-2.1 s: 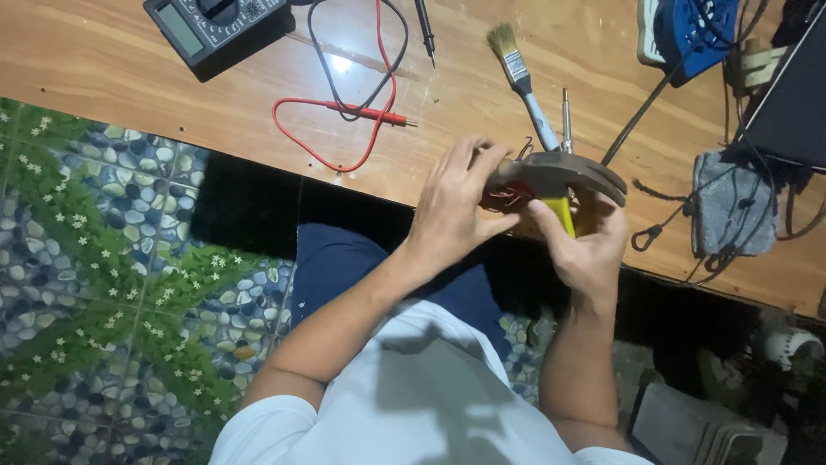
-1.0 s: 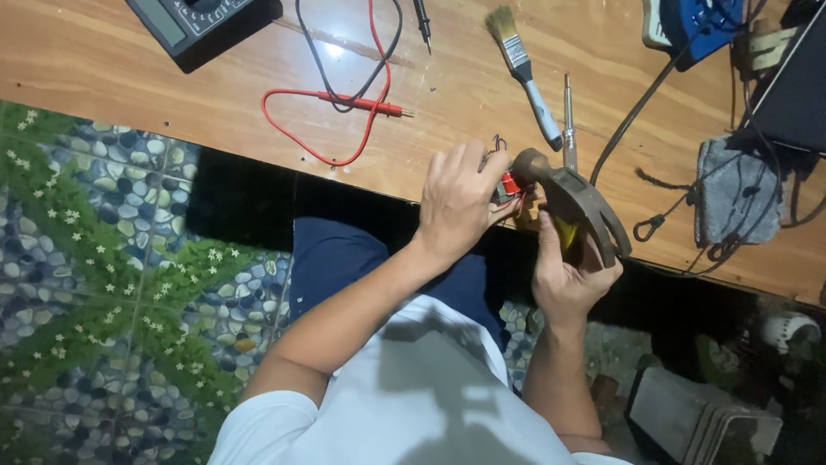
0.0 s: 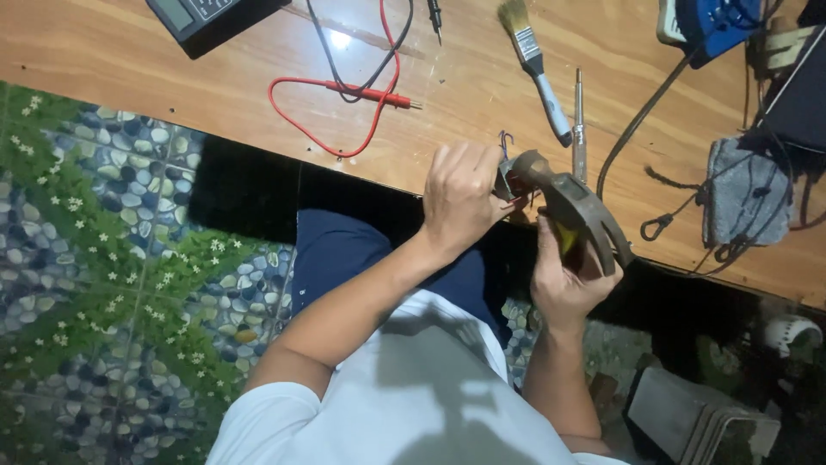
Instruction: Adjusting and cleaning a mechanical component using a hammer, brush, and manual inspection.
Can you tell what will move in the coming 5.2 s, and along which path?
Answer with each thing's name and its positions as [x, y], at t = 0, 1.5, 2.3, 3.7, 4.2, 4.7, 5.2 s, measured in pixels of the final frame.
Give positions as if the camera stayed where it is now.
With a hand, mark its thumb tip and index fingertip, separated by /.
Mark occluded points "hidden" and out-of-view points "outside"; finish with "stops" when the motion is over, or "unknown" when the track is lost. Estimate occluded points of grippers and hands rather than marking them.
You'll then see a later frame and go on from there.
claw hammer with yellow and black handle: [572, 214] [584, 205] [590, 228] [571, 236] [569, 237] [583, 232] [582, 225]
left hand: [533, 180]/[496, 170] [537, 181]/[492, 174] [528, 182]/[492, 176] [492, 180]/[491, 174] [480, 189]/[495, 175] [535, 189]/[492, 177] [531, 189]/[492, 179]
right hand: [544, 215]/[553, 212] [554, 207]/[562, 203] [559, 226]/[567, 225] [541, 233]/[564, 231] [536, 226]/[557, 227] [553, 232]/[564, 226] [550, 226]/[561, 221]

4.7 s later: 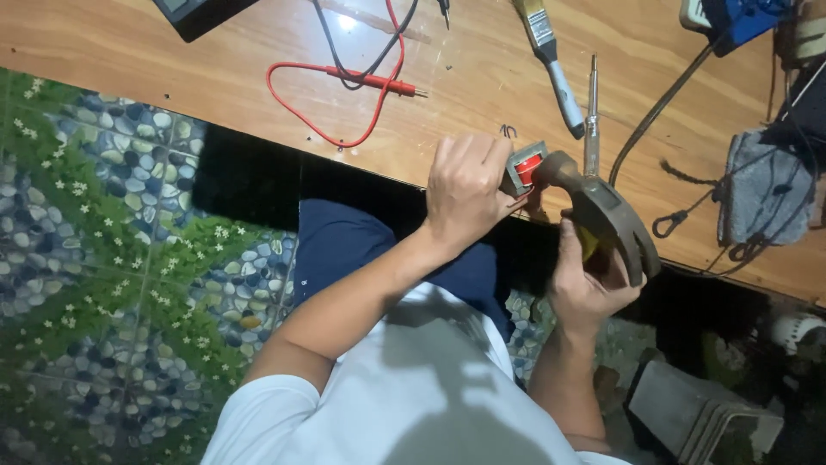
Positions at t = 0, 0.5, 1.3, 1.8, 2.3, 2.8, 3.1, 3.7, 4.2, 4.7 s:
claw hammer with yellow and black handle: [599, 222] [598, 214] [597, 220] [592, 223] [587, 222] [595, 215] [598, 215] [606, 205] [593, 204] [586, 209]
left hand: [550, 175]/[503, 161] [545, 174]/[504, 163] [543, 169]/[504, 158] [531, 160]/[506, 155] [542, 164]/[505, 157] [548, 172]/[504, 158] stops
right hand: [567, 221]/[579, 215] [564, 215]/[576, 210] [567, 221]/[588, 214] [562, 218]/[578, 213] [549, 214]/[581, 214] [559, 218]/[577, 213] [568, 218]/[586, 211] [570, 206]/[581, 203] [562, 207]/[583, 202] [557, 211]/[580, 206]

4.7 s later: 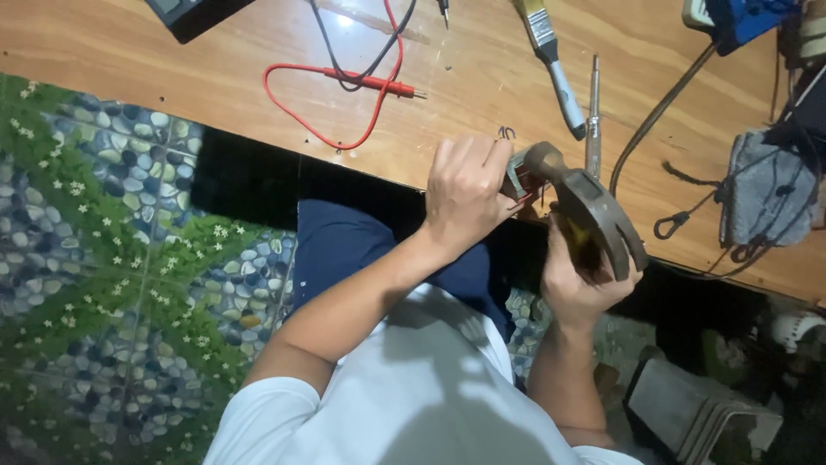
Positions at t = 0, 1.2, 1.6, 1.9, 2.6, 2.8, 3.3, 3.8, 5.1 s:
claw hammer with yellow and black handle: [586, 211] [587, 211] [594, 206] [600, 208] [602, 220] [597, 222] [589, 225] [583, 232] [600, 217]
small transformer with red coil: [518, 174] [521, 174] [522, 175] [524, 173] [527, 170] [526, 168] [524, 164] [533, 161] [525, 164]
left hand: [546, 171]/[501, 161] [543, 168]/[504, 161] [554, 178]/[503, 160] [542, 170]/[505, 161] [542, 168]/[506, 161] [536, 165]/[505, 161] [522, 161]/[505, 161] [493, 176]/[514, 157] [550, 166]/[504, 163]
right hand: [557, 212]/[580, 208] [554, 217]/[582, 209] [559, 208]/[573, 206] [568, 208]/[579, 206] [571, 213]/[579, 212] [568, 218]/[574, 218] [561, 223]/[585, 219] [550, 227]/[574, 225] [566, 211]/[579, 214]

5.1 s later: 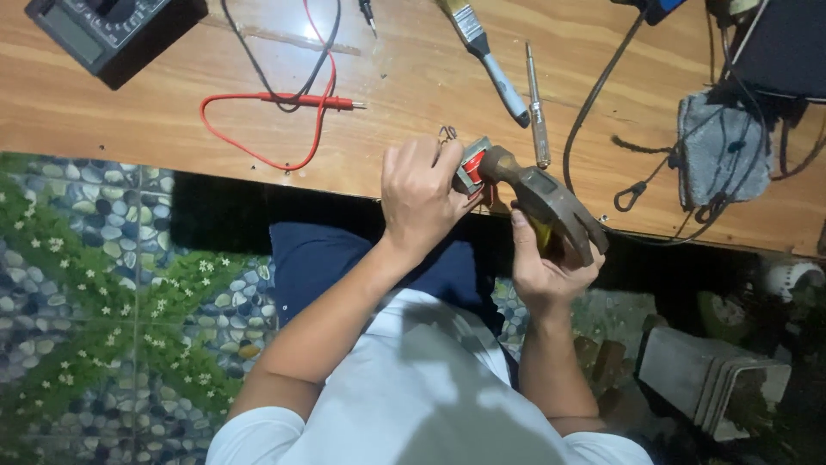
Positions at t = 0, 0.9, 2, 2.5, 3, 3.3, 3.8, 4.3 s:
claw hammer with yellow and black handle: [550, 211] [551, 206] [540, 196] [529, 205] [615, 168] [693, 103] [728, 80] [716, 99]
small transformer with red coil: [472, 167] [474, 167] [471, 176] [468, 183] [487, 165] [487, 165] stops
left hand: [497, 166]/[452, 168] [495, 167]/[452, 173] [494, 172]/[459, 165] [494, 169]/[456, 169] [495, 174]/[470, 150] [501, 176]/[468, 155] [505, 174]/[469, 149] [497, 172]/[476, 152]
right hand: [518, 208]/[530, 209] [517, 206]/[528, 208] [509, 198]/[523, 194] [501, 205]/[517, 205] [581, 178]/[631, 155] [662, 110]/[684, 82] [714, 62]/[744, 38] [666, 107]/[735, 56]

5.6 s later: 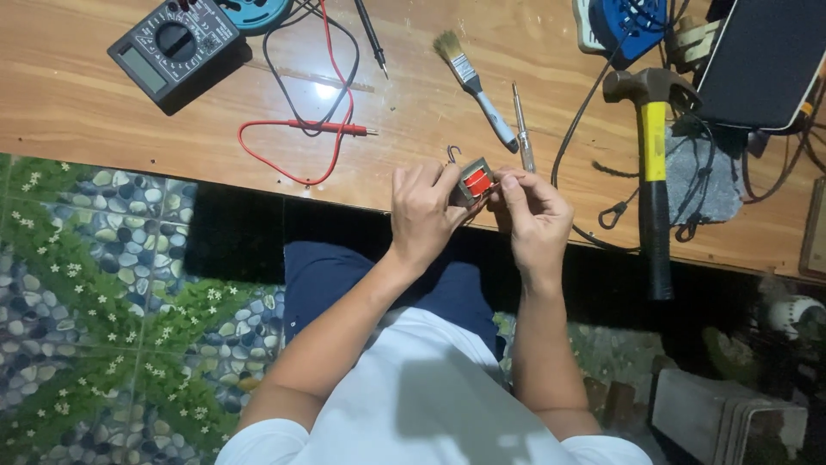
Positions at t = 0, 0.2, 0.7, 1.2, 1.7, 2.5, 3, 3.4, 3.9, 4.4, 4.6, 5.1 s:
small transformer with red coil: [475, 181] [477, 181] [474, 188] [471, 185] [489, 189] [807, 176] [820, 125] [806, 184] [788, 184] [781, 171] stops
left hand: [486, 204]/[458, 184] [489, 206]/[459, 185] [495, 200]/[459, 186] [463, 205]/[456, 180] [476, 219]/[474, 174] [362, 241]/[358, 256] [329, 246]/[303, 255] [329, 227]/[306, 231] [321, 243]/[303, 247] [295, 269]/[282, 274] [297, 267]/[286, 272] [309, 257]/[301, 265]
right hand: [510, 176]/[501, 173] [517, 175]/[499, 172] [568, 180]/[542, 181] [449, 206]/[486, 165] [505, 196]/[509, 168] outside outside outside [768, 174]/[788, 167] outside outside outside

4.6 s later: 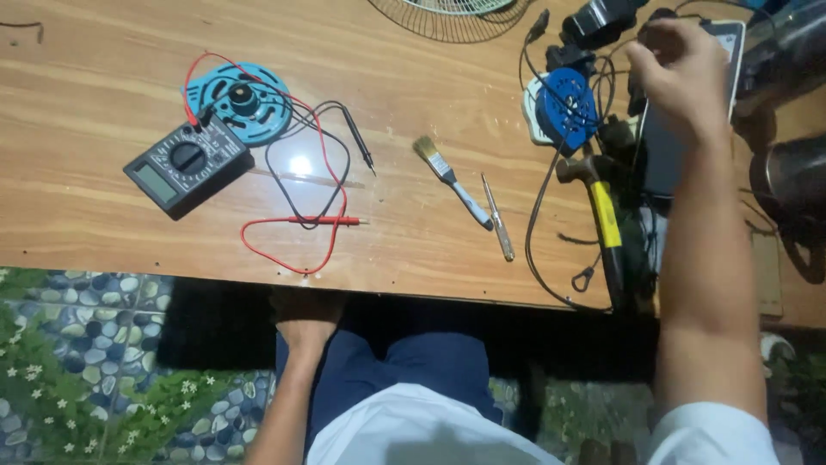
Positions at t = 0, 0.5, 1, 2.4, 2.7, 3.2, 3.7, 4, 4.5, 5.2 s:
long flat black case: [603, 19] outside outside [484, 206] [705, 74] [757, 88] [762, 103] [762, 103] hidden hidden
left hand: [292, 353]/[280, 361] [304, 342]/[295, 352] [306, 332]/[299, 343] [332, 338]/[365, 348] [304, 345]/[304, 345] [308, 338]/[303, 354] [312, 336]/[306, 351] [311, 339]/[307, 354] [314, 337]/[310, 352] [310, 338]/[305, 347]
right hand: [635, 49]/[649, 28] outside [572, 18]/outside [511, 231]/[513, 215] [721, 92]/[741, 60] [751, 125]/[765, 105] [647, 104]/[649, 98] [637, 83]/[648, 86] [653, 57]/[702, 36] [641, 77]/[700, 33]

